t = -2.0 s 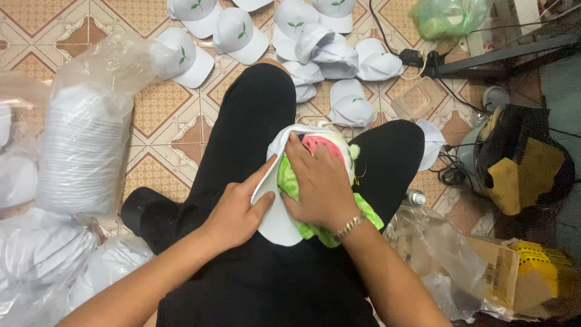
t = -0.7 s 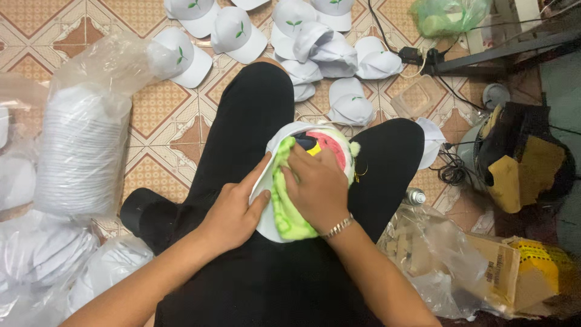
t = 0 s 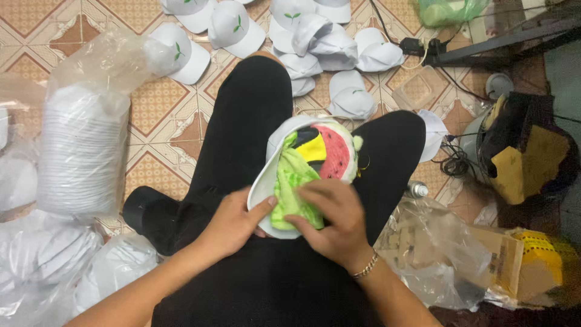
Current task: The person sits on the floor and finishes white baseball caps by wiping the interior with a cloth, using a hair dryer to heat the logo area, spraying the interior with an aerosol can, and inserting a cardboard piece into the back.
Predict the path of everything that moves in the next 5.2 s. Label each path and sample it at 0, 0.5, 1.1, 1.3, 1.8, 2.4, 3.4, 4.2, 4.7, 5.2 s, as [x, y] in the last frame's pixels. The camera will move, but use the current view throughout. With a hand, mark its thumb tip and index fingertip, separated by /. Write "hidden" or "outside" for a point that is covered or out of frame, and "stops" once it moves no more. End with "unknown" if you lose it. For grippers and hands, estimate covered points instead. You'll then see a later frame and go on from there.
white cap with sprout logo: [271, 177] [271, 178] [265, 180] [265, 182] [266, 189] [266, 191] [301, 192] [316, 155] [317, 174] [319, 176]
green cloth: [295, 186] [282, 165] [282, 173] [278, 170] [281, 183] [285, 180] hidden [342, 169] hidden hidden
yellow cloth with dark trim: [310, 149] [303, 152] [302, 151] [300, 157] [302, 164] [298, 198] hidden hidden hidden hidden
watermelon plush toy: [336, 154] [328, 158] [331, 159] [330, 164] [328, 167] [336, 175] hidden [291, 212] hidden hidden
left hand: [274, 198]/[277, 201] [267, 207]/[266, 231] [264, 200]/[265, 209] [265, 212]/[263, 221] [268, 221]/[265, 230] [265, 215]/[264, 219] [299, 262]/[309, 243] [302, 178]/[320, 152] [311, 204]/[328, 177] [317, 205]/[333, 181]
right hand: [291, 215]/[302, 192] [284, 196]/[284, 197] [301, 210]/[292, 205] [285, 206]/[288, 207] [305, 183]/[337, 155] [297, 219]/[306, 220] [319, 191]/[346, 151] [303, 198]/[302, 190] [287, 209]/[293, 187] [300, 216]/[315, 193]

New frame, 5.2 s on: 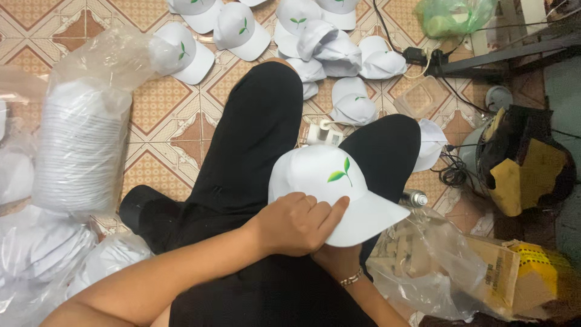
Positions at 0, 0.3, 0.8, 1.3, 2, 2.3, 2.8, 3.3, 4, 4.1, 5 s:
white cap with sprout logo: [327, 189] [327, 185] [322, 205] [306, 247] [339, 182] [340, 140] [234, 57] [258, 45] [271, 32] [275, 34] [296, 129]
green cloth: hidden hidden hidden hidden hidden [356, 186] [318, 56] [276, 83] [288, 74] [294, 77] hidden
yellow cloth with dark trim: hidden hidden hidden hidden [349, 217] [339, 170] [285, 57] [260, 72] [271, 66] [276, 71] hidden
watermelon plush toy: hidden hidden hidden hidden [305, 234] [304, 210] [277, 104] [250, 110] [255, 106] [262, 113] [293, 222]
brown patterned cloth: hidden hidden hidden hidden hidden hidden [311, 169] [284, 178] [293, 150] [319, 147] [332, 182]
left hand: [325, 221]/[342, 198] [325, 220]/[340, 194] [297, 228]/[322, 209] [275, 261]/[298, 266] [287, 191]/[302, 155] [305, 163]/[308, 151] [233, 69]/[228, 88] [231, 64]/[224, 83] [236, 64]/[239, 45] [240, 72]/[243, 54] [279, 159]/[285, 140]
right hand: [304, 227]/[320, 204] [290, 227]/[299, 204] [318, 242]/[322, 221] [326, 234]/[347, 190] [352, 217]/[371, 178] [340, 190]/[384, 177] [388, 133]/[398, 123] [280, 186]/[285, 183] [320, 141]/[315, 146] [359, 135]/[350, 146] [304, 220]/[287, 182]

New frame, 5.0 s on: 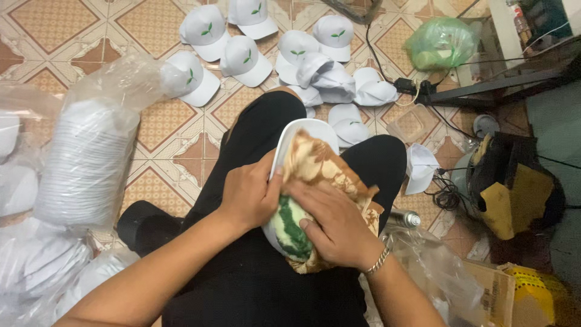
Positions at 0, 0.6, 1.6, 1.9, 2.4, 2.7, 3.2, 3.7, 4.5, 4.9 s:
white cap with sprout logo: [295, 141] [293, 148] [305, 160] [303, 148] [311, 157] [314, 157] [309, 159] [306, 159] [316, 199] [316, 222]
yellow cloth with dark trim: hidden hidden [306, 186] [308, 177] [318, 177] [322, 181] [326, 182] [315, 179] hidden hidden
watermelon plush toy: [292, 227] [285, 232] [327, 211] [279, 235] [288, 235] hidden hidden hidden hidden hidden
brown patterned cloth: [329, 186] [319, 203] [360, 221] [319, 218] [347, 243] [295, 227] [301, 206] [334, 216] hidden hidden
left hand: [280, 168]/[285, 151] [273, 186]/[281, 169] [283, 184]/[285, 171] [281, 185]/[287, 169] [293, 193]/[304, 147] [292, 200]/[300, 148] [287, 199]/[295, 146] [289, 188]/[294, 154] [305, 252]/[335, 213] [282, 243]/[305, 245]
right hand: [303, 224]/[286, 189] [315, 203]/[323, 177] [271, 237]/[275, 211] [312, 237]/[336, 194] [396, 253]/[368, 232] [306, 223]/[304, 202] [299, 223]/[300, 189] [275, 223]/[283, 205] [288, 254]/[293, 226] [341, 243]/[386, 214]

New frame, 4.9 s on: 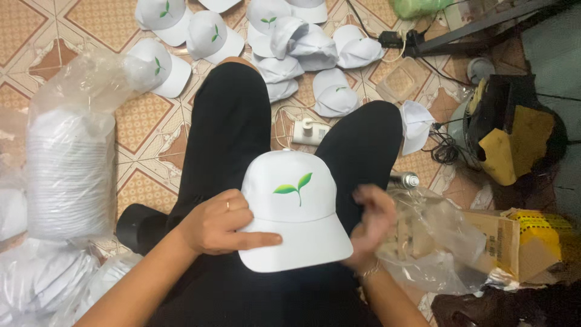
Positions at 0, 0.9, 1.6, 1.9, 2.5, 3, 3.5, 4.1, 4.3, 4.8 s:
white cap with sprout logo: [292, 207] [302, 165] [301, 163] [295, 160] [295, 167] [276, 209] [283, 158] [280, 177] [270, 179] [279, 200]
green cloth: hidden hidden hidden hidden hidden hidden [324, 189] [319, 210] hidden hidden
yellow cloth with dark trim: hidden [308, 191] [320, 188] [317, 185] [319, 198] [307, 193] [297, 188] hidden hidden hidden
brown patterned cloth: hidden [282, 209] [263, 223] [260, 225] [264, 226] [264, 219] [265, 214] hidden hidden hidden
left hand: [260, 233]/[282, 233] [266, 176]/[269, 134] [267, 189]/[260, 172] [259, 189]/[251, 186] [260, 199]/[252, 196] [243, 208]/[233, 187] [259, 175]/[243, 150] [294, 222]/[294, 209] [291, 230]/[291, 214] [299, 265]/[303, 250]
right hand: [324, 224]/[368, 189] [308, 193]/[327, 165] [273, 222]/[276, 205] [270, 212]/[271, 192] [273, 226]/[277, 210] [282, 223]/[320, 162] [312, 189]/[330, 155] [309, 203]/[339, 158] [303, 198]/[324, 158] [308, 202]/[319, 165]

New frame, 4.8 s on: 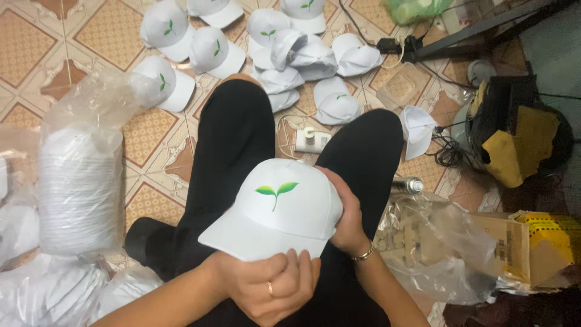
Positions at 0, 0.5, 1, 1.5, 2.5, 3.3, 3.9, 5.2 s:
white cap with sprout logo: [280, 207] [305, 133] [264, 18] [260, 11] [296, 9] [308, 4] [292, 9] [293, 12]
brown patterned cloth: hidden hidden [214, 40] hidden hidden [264, 4] [245, 14] [245, 18]
white handheld dryer: [312, 140] [316, 141] [320, 143] [313, 152] [538, 70] [387, 9] [365, 21] [376, 11]
left hand: [302, 272]/[304, 257] [236, 143]/[271, 133] [266, 46]/[259, 22] [255, 31]/[253, 22] [324, 65]/[323, 40] [306, 37]/[305, 18] [302, 49]/[300, 32] [306, 55]/[302, 43]
right hand: [310, 207]/[319, 169] [338, 139]/[368, 95] [295, 147]/[296, 142] [289, 159]/[295, 157] [482, 109]/[461, 98] [355, 67]/[363, 68] [345, 70]/[355, 66] [345, 64]/[356, 63]

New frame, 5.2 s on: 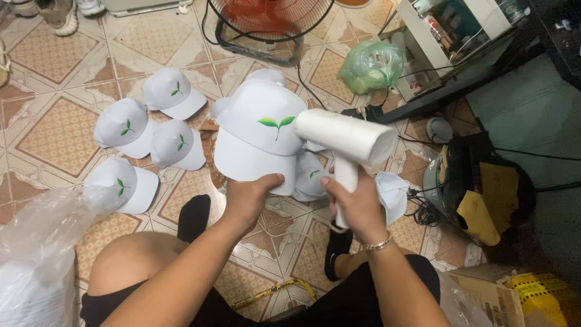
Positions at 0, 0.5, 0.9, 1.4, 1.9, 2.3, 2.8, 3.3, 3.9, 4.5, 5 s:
white cap with sprout logo: [261, 136] [254, 129] [252, 126] [259, 129] [260, 133] [261, 137] [263, 141] [276, 138] [275, 135] [287, 134] [285, 136]
brown patterned cloth: [210, 150] [203, 130] [199, 127] [206, 129] [212, 123] [215, 123] [220, 122] [234, 110] [233, 106] [245, 117] [243, 119]
white handheld dryer: [346, 141] [327, 156] [328, 153] [343, 148] [339, 149] [340, 149] [339, 156] [372, 147] [382, 135] [366, 151] [350, 153]
left hand: [279, 178]/[273, 162] [271, 176]/[270, 164] [267, 174]/[265, 156] [271, 180]/[269, 160] [263, 175]/[268, 172] [264, 175]/[267, 172] [262, 177]/[267, 178] [261, 179]/[264, 174] [260, 181]/[263, 176] [272, 182]/[275, 168] [274, 183]/[277, 168]
right hand: [321, 182]/[331, 174] [314, 192]/[322, 186] [315, 191]/[323, 183] [317, 189]/[324, 182] [325, 187]/[339, 167] [327, 190]/[336, 179] [331, 195]/[338, 186] [361, 191]/[364, 179] [362, 182]/[365, 171] [355, 193]/[360, 181] [347, 192]/[348, 181]

